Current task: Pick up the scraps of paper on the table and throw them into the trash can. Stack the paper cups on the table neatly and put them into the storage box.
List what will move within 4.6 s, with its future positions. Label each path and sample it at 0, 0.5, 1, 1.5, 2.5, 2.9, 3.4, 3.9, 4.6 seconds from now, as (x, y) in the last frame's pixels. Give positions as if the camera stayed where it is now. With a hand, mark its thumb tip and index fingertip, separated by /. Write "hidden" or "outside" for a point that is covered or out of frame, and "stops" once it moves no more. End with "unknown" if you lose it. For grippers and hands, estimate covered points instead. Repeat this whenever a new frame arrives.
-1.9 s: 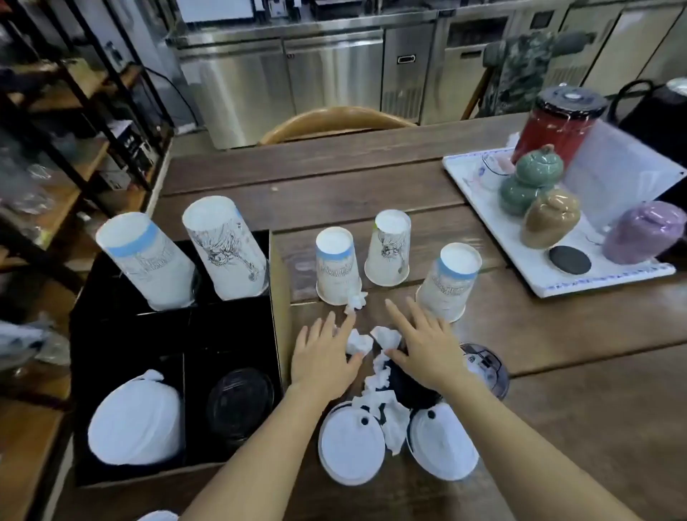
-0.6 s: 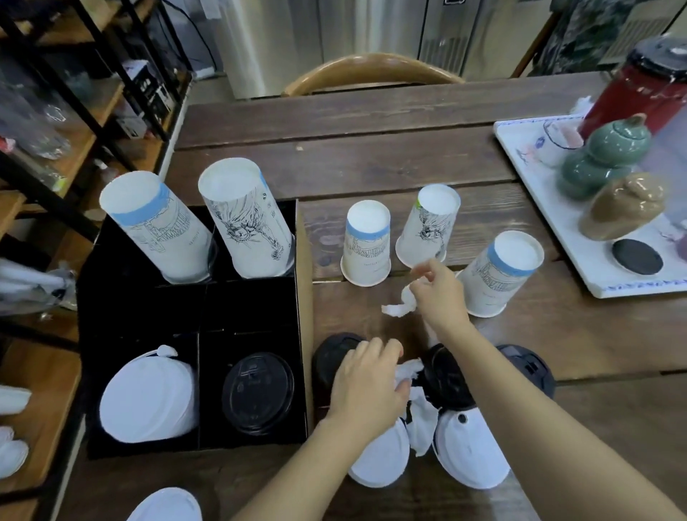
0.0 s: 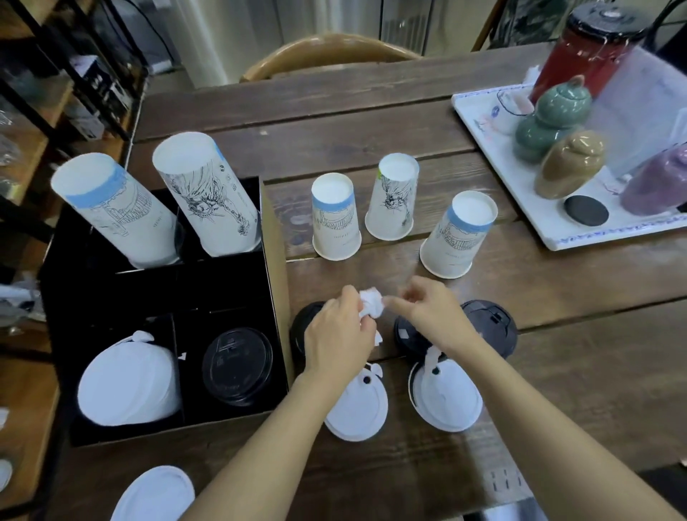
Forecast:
white paper scraps: (370, 304) (342, 336) (268, 457) outside outside outside outside hidden hidden
white paper scraps: (432, 356) (410, 370) (345, 350) outside (172, 511) outside outside hidden hidden
left hand: (364, 306)/(359, 304) (340, 315)/(347, 323) (294, 373)/(289, 404) outside (182, 518)/(173, 516) outside outside outside (404, 207)/(368, 148)
right hand: (382, 299)/(402, 310) (362, 329)/(365, 261) (355, 332)/(374, 341) outside (191, 499)/(196, 485) outside/(138, 510) outside outside (449, 215)/(486, 139)

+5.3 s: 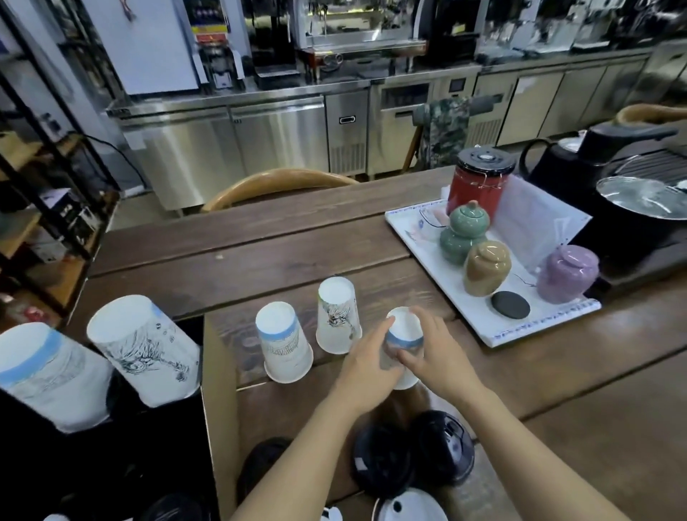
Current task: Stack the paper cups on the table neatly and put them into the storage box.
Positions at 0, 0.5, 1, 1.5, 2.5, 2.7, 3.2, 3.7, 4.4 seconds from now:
blue-banded paper cup: (405, 344) (395, 258) (340, 309) (338, 311) (330, 332) (335, 333) (312, 292) (115, 244) (144, 332)
blue-banded paper cup: (283, 342) (283, 342) (283, 342) (284, 340) (326, 369) hidden hidden hidden hidden
left hand: (401, 362)/(393, 314) (357, 263)/(347, 236) (327, 282)/(335, 293) (260, 281)/(266, 299) (290, 322)/(307, 329) (305, 323)/(318, 330) (275, 284)/(291, 288) outside/(81, 241) (124, 365)/(140, 364)
right hand: (391, 343)/(402, 307) (389, 253)/(413, 226) (330, 311)/(337, 284) (326, 318)/(340, 288) (319, 347)/(331, 308) (322, 361)/(347, 291) (283, 339)/(309, 279) (82, 321)/(122, 229) (148, 385)/(186, 310)

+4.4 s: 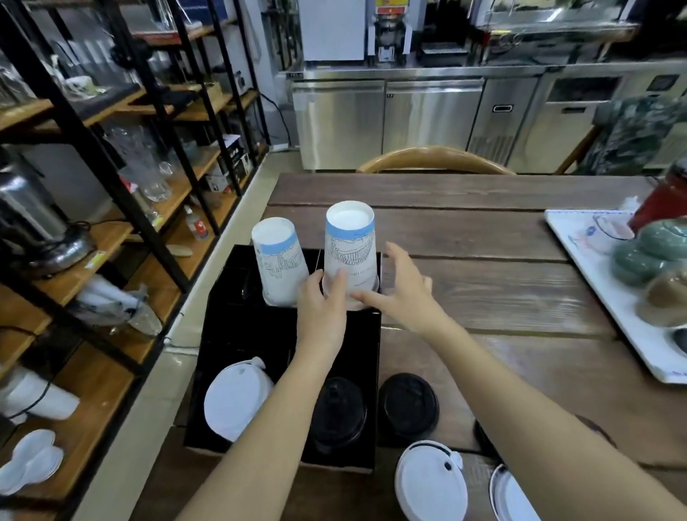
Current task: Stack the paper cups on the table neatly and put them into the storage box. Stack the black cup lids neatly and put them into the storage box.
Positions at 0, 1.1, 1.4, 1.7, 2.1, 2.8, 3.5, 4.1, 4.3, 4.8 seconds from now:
black cup lid: (408, 406) (421, 394) (471, 398) (545, 401) (573, 414) (534, 390) (472, 390) (487, 373) (483, 374) (487, 361)
black cup lid: (485, 435) (485, 435) (485, 435) (485, 435) (510, 427) (464, 390) hidden hidden hidden hidden
left hand: (345, 267)/(347, 272) (430, 409)/(394, 380) (492, 396)/(464, 389) (496, 390)/(489, 384) (553, 468)/(496, 381) (488, 408)/(451, 359) (444, 353)/(437, 363) (482, 358)/(457, 361) (493, 370)/(462, 362) (501, 362)/(469, 347)
right hand: (350, 289)/(381, 243) (434, 398)/(437, 373) (490, 401)/(491, 378) (574, 415)/(580, 393) (604, 427)/(601, 401) (560, 397)/(555, 372) (488, 383)/(480, 361) (496, 362)/(494, 344) (493, 365)/(497, 344) (502, 360)/(498, 344)

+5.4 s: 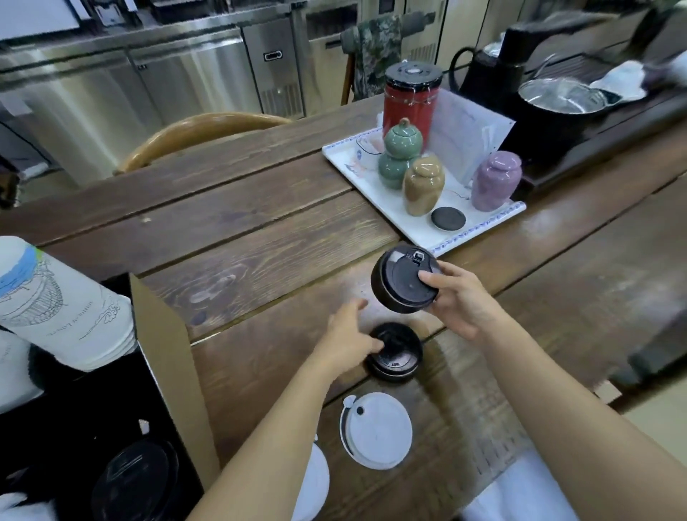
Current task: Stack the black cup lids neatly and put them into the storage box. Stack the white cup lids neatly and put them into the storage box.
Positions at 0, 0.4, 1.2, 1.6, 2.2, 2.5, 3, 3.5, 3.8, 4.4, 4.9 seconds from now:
black cup lid: (407, 277) (434, 296) (356, 318) (358, 333) (283, 303) (156, 350) (111, 463) (140, 461) (117, 492) (106, 493) (106, 493)
black cup lid: (393, 350) (367, 340) (360, 359) hidden hidden hidden hidden hidden hidden hidden hidden
white cup lid: (312, 481) (312, 481) (312, 481) (312, 481) (312, 481) (312, 481) (312, 481) (312, 481) (312, 481) (299, 464) (347, 432)
left hand: (382, 339)/(367, 298) (390, 355)/(363, 308) (352, 313)/(348, 320) (357, 329)/(342, 335) (263, 302)/(258, 303) (106, 359)/(125, 350) (45, 488)/(67, 501) (80, 492)/(96, 492) (53, 496)/(41, 469) (275, 500)/(251, 448) (325, 458)/(328, 456)
right hand: (418, 278)/(409, 264) (447, 300)/(438, 284) (361, 314)/(357, 304) (358, 327)/(356, 321) (277, 296)/(292, 284) (136, 348)/(173, 326) (77, 471)/(119, 446) (119, 473)/(159, 410) (168, 431)/(205, 400) (296, 495)/(304, 469) (348, 426)/(349, 405)

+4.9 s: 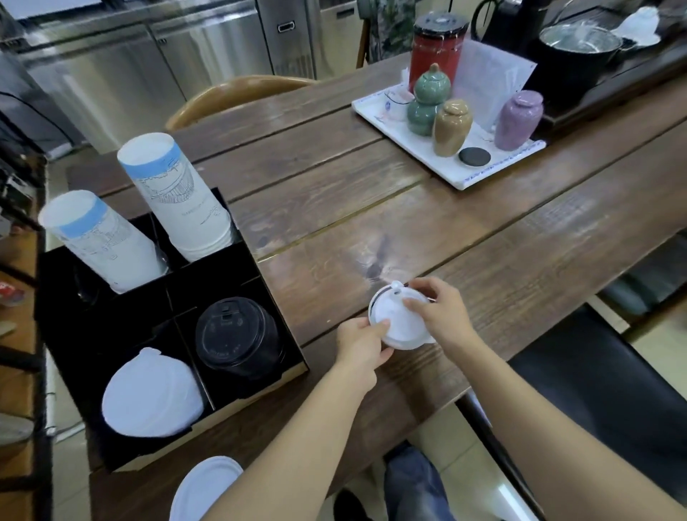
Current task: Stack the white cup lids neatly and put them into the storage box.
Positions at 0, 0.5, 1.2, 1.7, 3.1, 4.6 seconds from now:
white cup lid: (400, 316) (424, 317) (422, 316) (420, 317) (190, 429) (230, 455)
white cup lid: (204, 489) (204, 489) (204, 489) (204, 489) (204, 489) (202, 475)
left hand: (388, 325)/(391, 323) (417, 327)/(403, 323) (412, 319)/(404, 311) (417, 324)/(396, 316) (151, 442)/(158, 436) (170, 437)/(213, 422)
right hand: (406, 299)/(405, 288) (431, 291)/(425, 284) (418, 288)/(414, 294) (413, 291)/(419, 302) (193, 403)/(202, 391) (227, 428)/(223, 422)

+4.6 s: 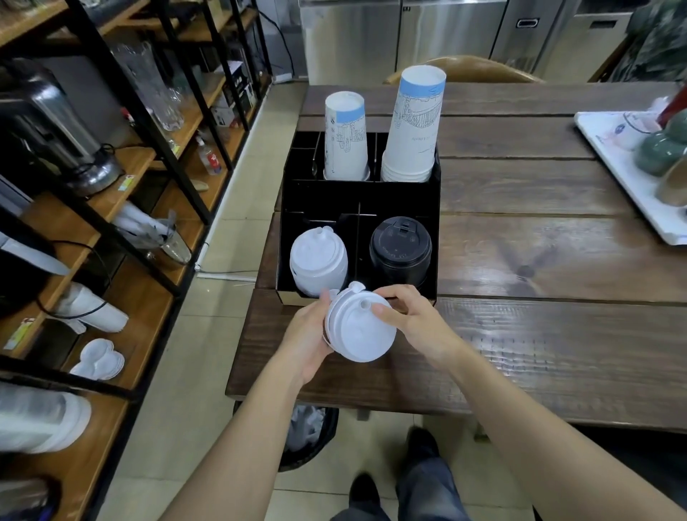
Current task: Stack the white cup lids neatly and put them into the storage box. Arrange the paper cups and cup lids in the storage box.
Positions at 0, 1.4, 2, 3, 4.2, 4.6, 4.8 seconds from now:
white cup lid: (361, 324) (313, 236) (316, 236) (316, 212) stops
left hand: (332, 286)/(357, 297) (304, 223)/(303, 221) (303, 216)/(299, 207) (396, 79)/(425, 92) (325, 107)/(348, 113) (311, 79)/(355, 106) (295, 87)/(318, 103)
right hand: (371, 304)/(366, 300) (325, 226)/(334, 228) (323, 215)/(329, 215) (407, 165)/(426, 122) (350, 160)/(343, 117) (346, 177)/(357, 133) (356, 163)/(360, 132)

